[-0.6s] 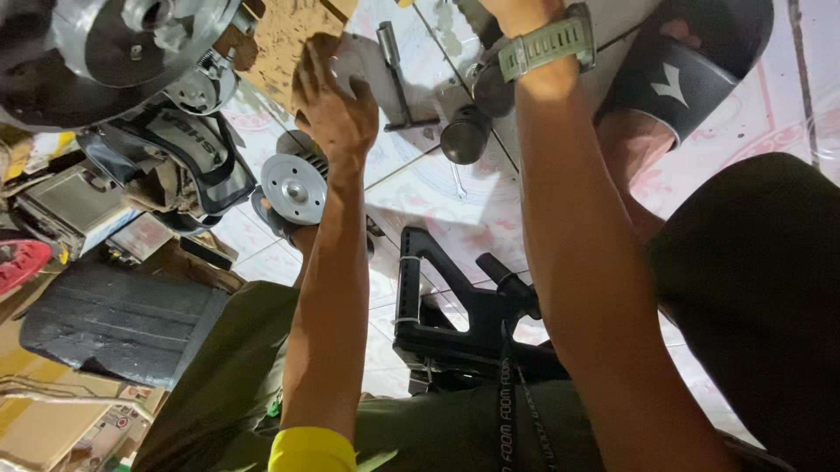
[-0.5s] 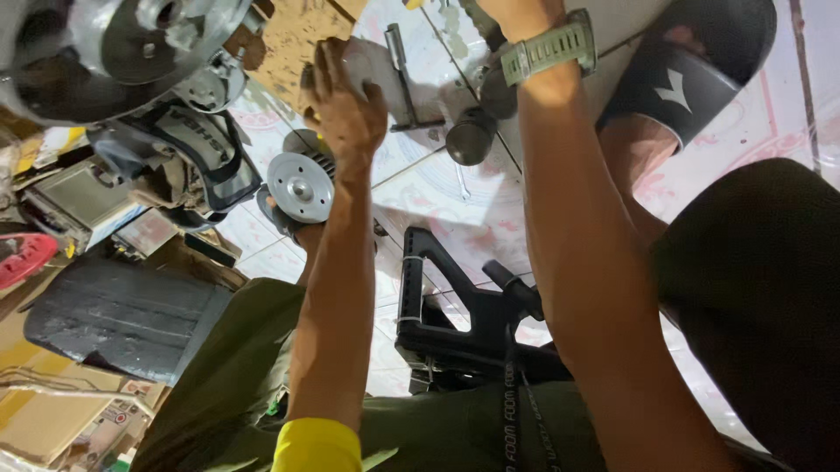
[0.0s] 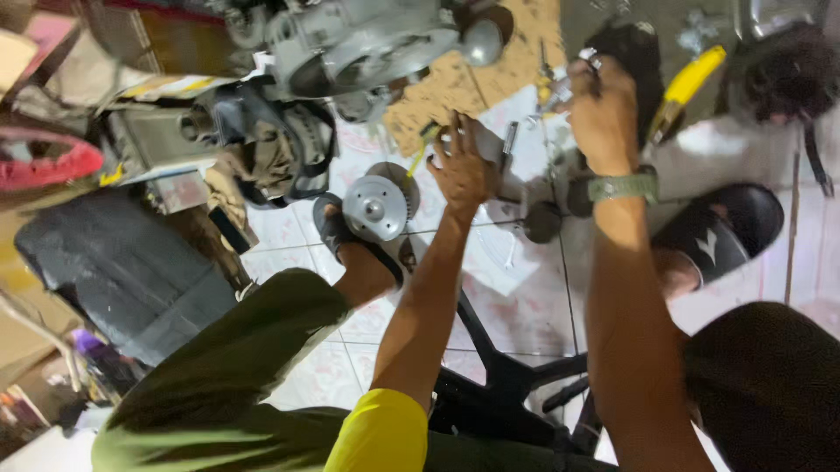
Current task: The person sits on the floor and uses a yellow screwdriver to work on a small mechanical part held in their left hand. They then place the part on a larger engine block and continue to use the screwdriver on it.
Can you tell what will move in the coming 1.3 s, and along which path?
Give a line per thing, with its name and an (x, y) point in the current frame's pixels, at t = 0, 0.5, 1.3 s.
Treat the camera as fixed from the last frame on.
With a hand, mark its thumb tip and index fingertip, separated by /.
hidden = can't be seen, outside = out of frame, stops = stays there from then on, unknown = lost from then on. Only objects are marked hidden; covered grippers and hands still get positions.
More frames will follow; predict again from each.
round silver clutch hub: (375, 208) (375, 208) (385, 153)
small shiny metal part: (587, 63) (537, 18) (547, 30)
left hand: (491, 162)/(470, 116) (392, 125)/(359, 106) (433, 169)/(362, 118)
right hand: (593, 77)/(574, 77) (530, 32)/(539, 33) (541, 38)/(548, 45)

